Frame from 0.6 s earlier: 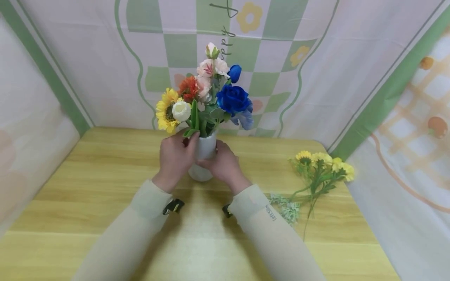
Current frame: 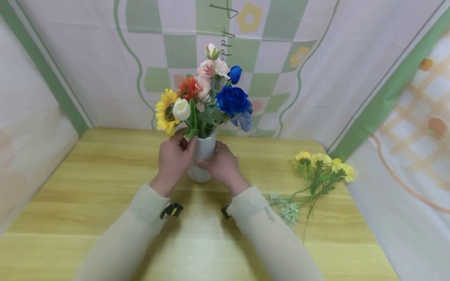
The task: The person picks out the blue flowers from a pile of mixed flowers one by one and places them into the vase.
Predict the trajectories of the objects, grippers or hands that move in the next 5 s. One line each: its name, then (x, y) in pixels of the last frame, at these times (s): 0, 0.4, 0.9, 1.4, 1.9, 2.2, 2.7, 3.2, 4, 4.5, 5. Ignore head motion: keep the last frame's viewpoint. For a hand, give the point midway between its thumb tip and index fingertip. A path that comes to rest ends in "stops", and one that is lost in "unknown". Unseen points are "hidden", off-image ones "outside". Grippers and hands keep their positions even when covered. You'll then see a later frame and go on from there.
white tulip: (181, 110) (198, 110) stops
yellow carnation: (345, 171) (345, 171) (345, 171) (345, 171) (345, 171) (345, 170) (343, 165) (345, 126) (315, 96) (286, 99) (233, 108)
left hand: (204, 133) (201, 137) (186, 151) (162, 165) (149, 174) (143, 180) (139, 184) unknown
right hand: (213, 152) (213, 151) (218, 153) (268, 165) (315, 191) (325, 210) (337, 196) (350, 178) (313, 172) (282, 177) (252, 184)

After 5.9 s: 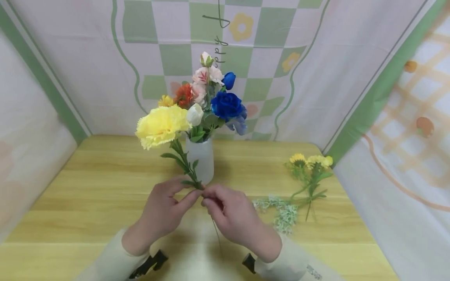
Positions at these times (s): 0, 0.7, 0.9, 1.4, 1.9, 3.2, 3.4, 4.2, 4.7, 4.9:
yellow carnation: (162, 127) (69, 116) (59, 120) (24, 137) outside hidden hidden (162, 154) (149, 157) (162, 152)
left hand: (211, 190) (185, 170) (182, 168) (173, 158) (159, 147) unknown
right hand: (212, 200) (211, 212) (215, 195) (218, 153) (210, 158) stops

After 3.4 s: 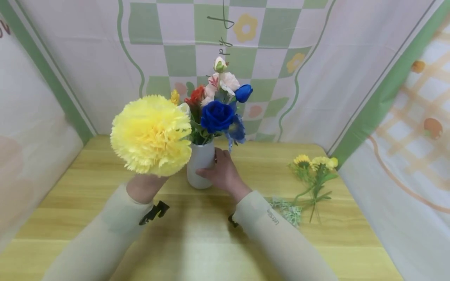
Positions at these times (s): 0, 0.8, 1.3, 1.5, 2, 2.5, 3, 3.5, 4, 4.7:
yellow carnation: hidden (166, 154) (154, 158) (167, 152) (168, 135) (160, 128) (146, 124) (149, 123) (153, 124) (154, 126)
right hand: (214, 159) (214, 159) (214, 159) (214, 159) (214, 159) (215, 159) (216, 159) (215, 159) (216, 159) (231, 163)

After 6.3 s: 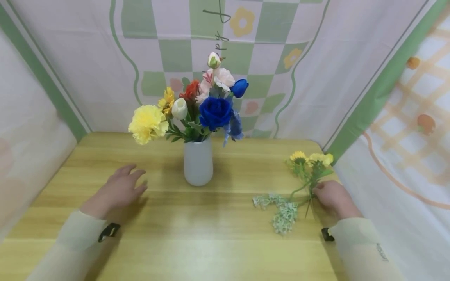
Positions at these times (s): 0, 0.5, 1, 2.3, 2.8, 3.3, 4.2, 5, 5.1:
yellow carnation: (318, 159) (319, 159) (335, 154) (331, 110) (286, 119) (240, 145) (167, 129) (145, 130) (148, 124)
left hand: (155, 177) (155, 178) (155, 178) (168, 181) (210, 194) (235, 194) (205, 169) (182, 125) (184, 124)
right hand: (325, 192) (326, 192) (333, 181) (327, 161) (289, 177) (255, 200) (234, 179) (215, 154) (214, 155)

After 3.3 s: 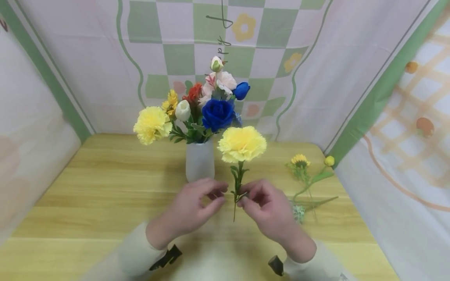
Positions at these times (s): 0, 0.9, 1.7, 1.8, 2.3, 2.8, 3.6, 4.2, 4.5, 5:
yellow carnation: (242, 144) (172, 130) (148, 131) (151, 125) (170, 124) (169, 124) (166, 129) (165, 119) (170, 119) (167, 121)
left hand: (236, 195) (207, 170) (185, 126) (187, 125) (196, 127) (197, 148) (191, 141) (188, 145) (192, 142) (190, 140)
right hand: (256, 201) (236, 180) (216, 156) (216, 157) stops

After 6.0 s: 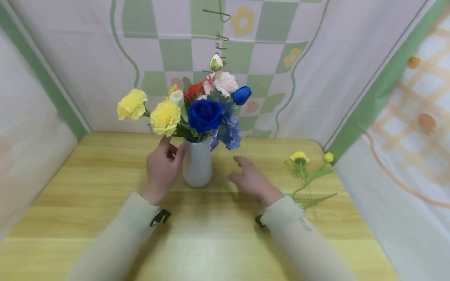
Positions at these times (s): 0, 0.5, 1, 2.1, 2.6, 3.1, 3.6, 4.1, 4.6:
small yellow sunflower: (300, 158) (300, 158) (300, 158) (300, 158) (314, 144) (330, 128) (287, 125) (190, 163) (161, 158)
pale green blossom sprig: (300, 206) (303, 204) (314, 211) (315, 216) stops
left hand: (190, 140) (169, 149) (167, 153) (156, 159) (155, 161) (158, 164) (183, 173) (214, 195) (210, 187)
right hand: (240, 165) (302, 171) (325, 189) (339, 189) unknown

